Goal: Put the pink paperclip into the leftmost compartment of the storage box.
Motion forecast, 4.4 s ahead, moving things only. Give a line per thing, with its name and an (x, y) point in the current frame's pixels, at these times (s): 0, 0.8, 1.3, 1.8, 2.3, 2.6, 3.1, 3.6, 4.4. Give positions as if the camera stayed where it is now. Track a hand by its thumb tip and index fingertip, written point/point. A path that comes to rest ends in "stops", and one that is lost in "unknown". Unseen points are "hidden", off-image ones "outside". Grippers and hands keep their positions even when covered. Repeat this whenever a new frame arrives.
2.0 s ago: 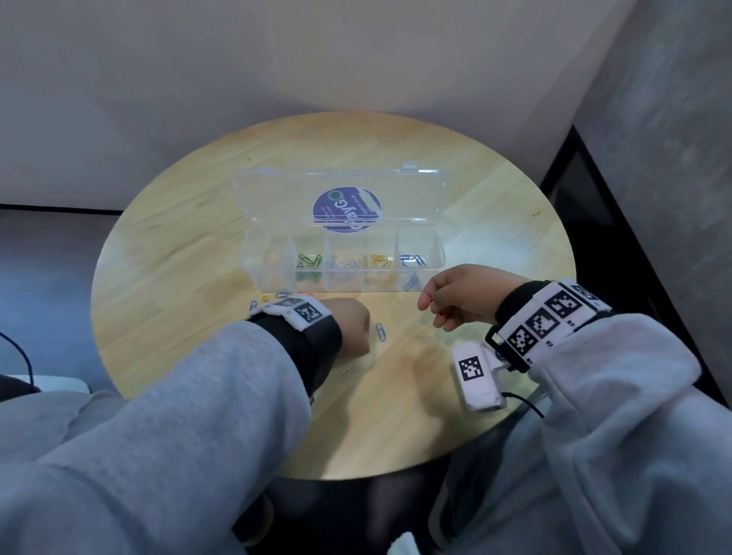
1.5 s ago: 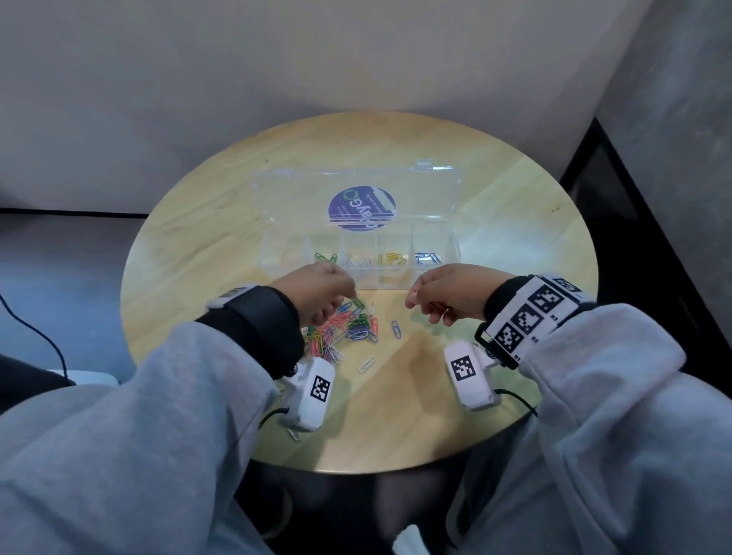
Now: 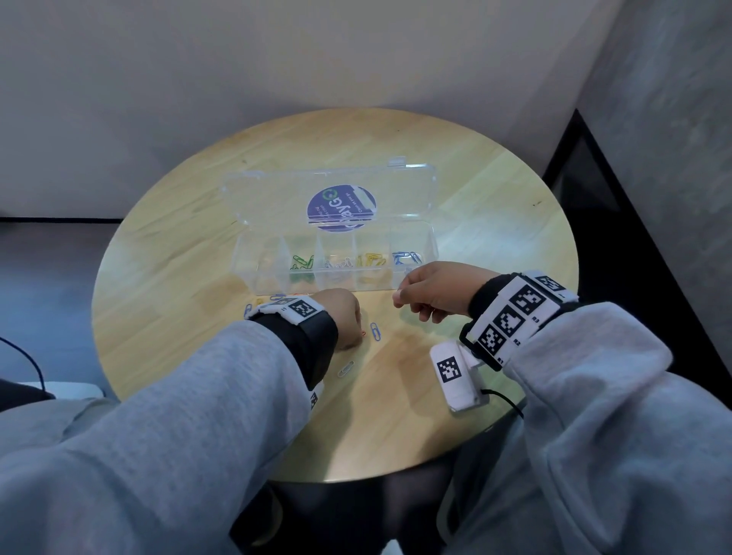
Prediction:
bunch of pink paperclips: hidden hidden (305, 324) (314, 325) (330, 333) (341, 338) (335, 333) hidden hidden
left hand: (359, 332)/(357, 334) (242, 309)/(235, 309) (248, 297)/(258, 301) (280, 355)/(280, 352) (278, 340)/(272, 341) (263, 311)/(249, 307) (252, 306)/(266, 304) (257, 335)/(270, 328) (287, 361)/(275, 358)
right hand: (392, 299)/(398, 307) (333, 339)/(343, 343) (304, 338)/(293, 331) (314, 339)/(303, 331) (316, 341)/(316, 343) (331, 330)/(326, 330) (329, 324)/(311, 322) (309, 347)/(306, 349) (312, 358)/(308, 360)

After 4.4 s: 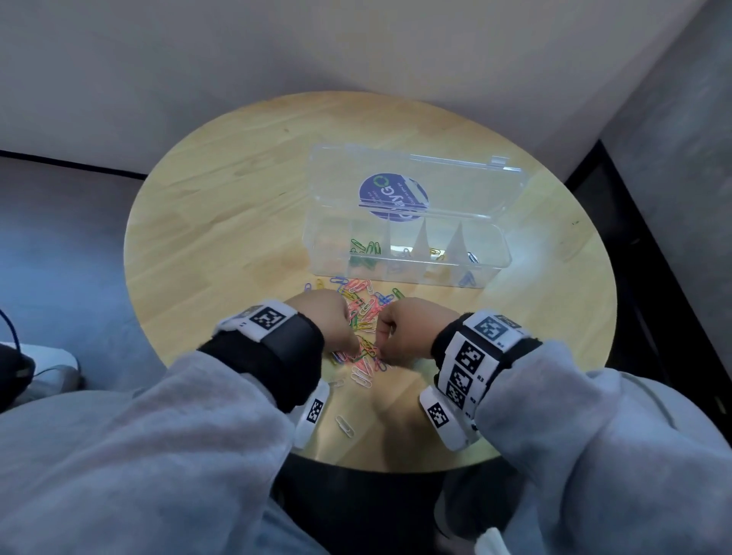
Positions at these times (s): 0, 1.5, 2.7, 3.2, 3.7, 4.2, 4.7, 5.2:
bunch of pink paperclips: hidden hidden hidden (307, 321) (309, 305) (312, 289) (315, 273) (293, 245)
bunch of pink paperclips: hidden hidden hidden (407, 347) (413, 334) (418, 321) (424, 308) (383, 252)
left hand: (360, 348)/(343, 344) (347, 314)/(330, 327) (334, 310)/(328, 302) (325, 311)/(333, 319) (333, 353)/(342, 344) (339, 347)/(338, 343) (329, 260)/(328, 259) (301, 227)/(310, 220)
right hand: (385, 348)/(379, 349) (374, 335)/(387, 336) (411, 319)/(415, 320) (395, 334)/(384, 337) (373, 360)/(362, 356) (377, 358)/(384, 356) (404, 304)/(389, 292) (378, 235)/(357, 232)

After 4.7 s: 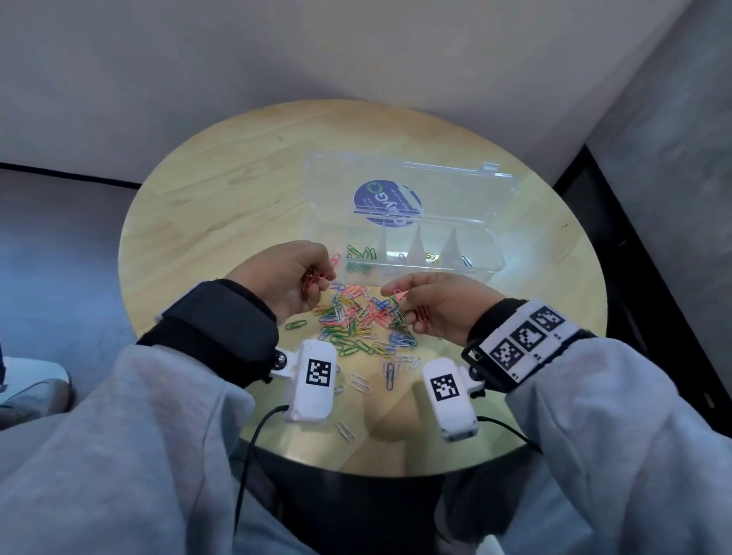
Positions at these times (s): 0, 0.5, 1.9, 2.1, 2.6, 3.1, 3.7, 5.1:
bunch of pink paperclips: (312, 279) (290, 252) (330, 248) stops
bunch of pink paperclips: (421, 311) (380, 257) hidden hidden hidden hidden hidden hidden
left hand: (327, 266)/(326, 265) (299, 234)/(308, 227) (213, 244)/(224, 226) (204, 236)/(212, 206) (218, 241)/(215, 238) (246, 258)/(238, 267) (327, 300)/(328, 304) (339, 293)/(342, 286)
right hand: (401, 308)/(387, 296) (375, 241)/(354, 238) (351, 284)/(339, 281) (355, 302)/(327, 280) (367, 313)/(345, 302) (362, 312)/(357, 315) (413, 287)/(415, 289) (392, 311)/(393, 303)

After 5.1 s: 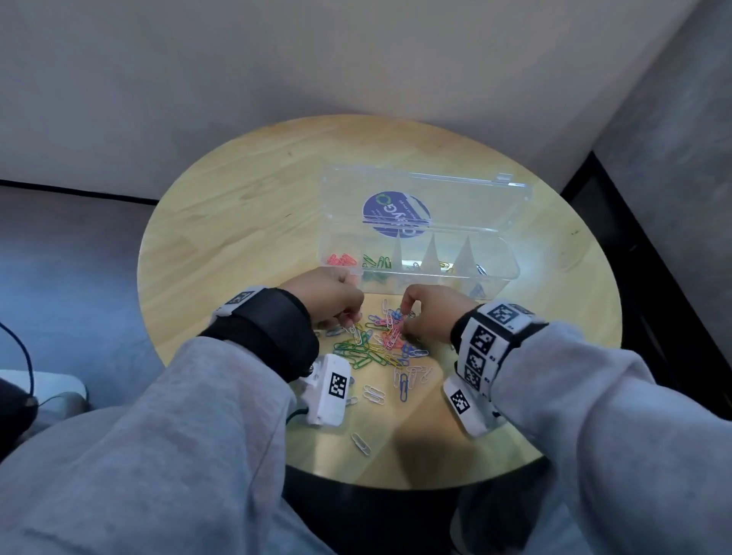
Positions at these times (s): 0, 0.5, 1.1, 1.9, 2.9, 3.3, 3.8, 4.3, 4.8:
bunch of pink paperclips: hidden hidden hidden hidden hidden hidden (354, 306) (338, 281) hidden
left hand: (351, 305)/(355, 298) (383, 313)/(382, 314) (379, 323)/(384, 319) (389, 322)/(384, 321) (374, 342)/(375, 333) (373, 341)/(375, 335) (368, 294)/(371, 297) (344, 271)/(350, 265) (321, 308)/(327, 306)
right hand: (403, 323)/(405, 314) (403, 338)/(401, 323) (404, 325)/(413, 329) (423, 342)/(433, 338) (419, 331)/(426, 328) (404, 348)/(403, 339) (416, 337)/(423, 339) (439, 314)/(425, 308) (408, 324)/(404, 318)

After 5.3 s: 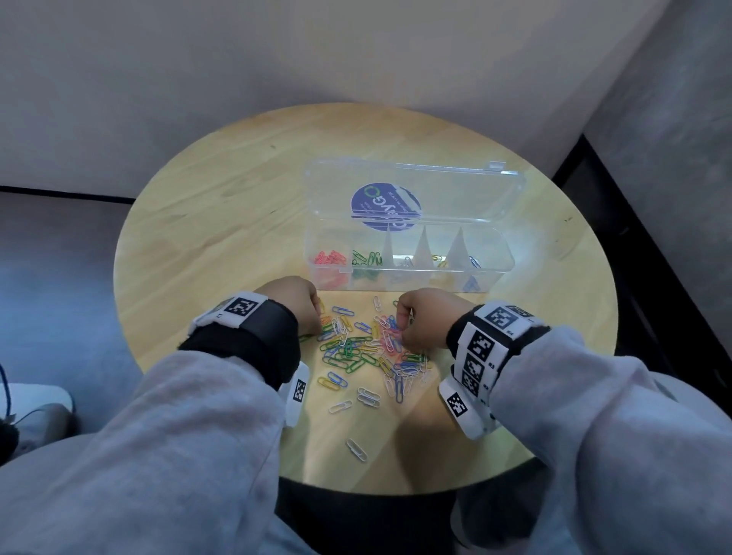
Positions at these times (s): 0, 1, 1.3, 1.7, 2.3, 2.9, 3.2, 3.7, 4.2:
bunch of pink paperclips: hidden (335, 297) (309, 282) hidden hidden hidden hidden hidden (337, 293)
bunch of pink paperclips: hidden hidden (423, 317) hidden hidden hidden hidden hidden (427, 340)
left hand: (314, 321)/(319, 319) (325, 307)/(322, 295) (318, 270)/(335, 270) (326, 257)/(321, 274) (370, 325)/(376, 321) (372, 326)/(381, 317) (373, 333)/(375, 332) (369, 334)/(365, 333) (342, 286)/(339, 277)
right hand: (408, 333)/(401, 329) (415, 323)/(410, 315) (419, 305)/(407, 309) (397, 326)/(386, 315) (406, 339)/(408, 336) (411, 351)/(403, 349) (420, 362)/(416, 361) (411, 358)/(408, 358) (415, 328)/(404, 325)

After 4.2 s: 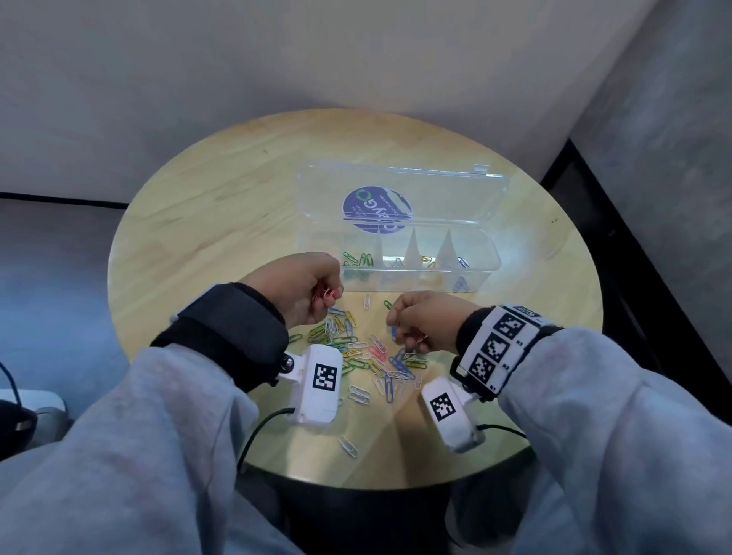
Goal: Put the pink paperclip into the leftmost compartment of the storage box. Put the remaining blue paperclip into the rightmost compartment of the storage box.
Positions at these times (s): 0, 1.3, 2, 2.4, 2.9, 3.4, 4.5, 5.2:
bunch of pink paperclips: (327, 293) (307, 276) hidden hidden hidden hidden hidden hidden
bunch of pink paperclips: (416, 339) hidden (431, 316) (439, 322) (436, 316) (322, 259) stops
left hand: (332, 286)/(329, 277) (319, 254)/(328, 258) (364, 313)/(365, 315) (373, 338)/(384, 338) (372, 333)/(362, 334) (299, 238)/(298, 244) (314, 307)/(314, 305) (324, 302)/(345, 290)
right hand: (404, 327)/(394, 323) (378, 352)/(385, 350) (411, 310)/(407, 303) (425, 309)/(417, 312) (413, 300)/(404, 306) (364, 244)/(340, 236) (383, 299)/(373, 299) (409, 320)/(406, 312)

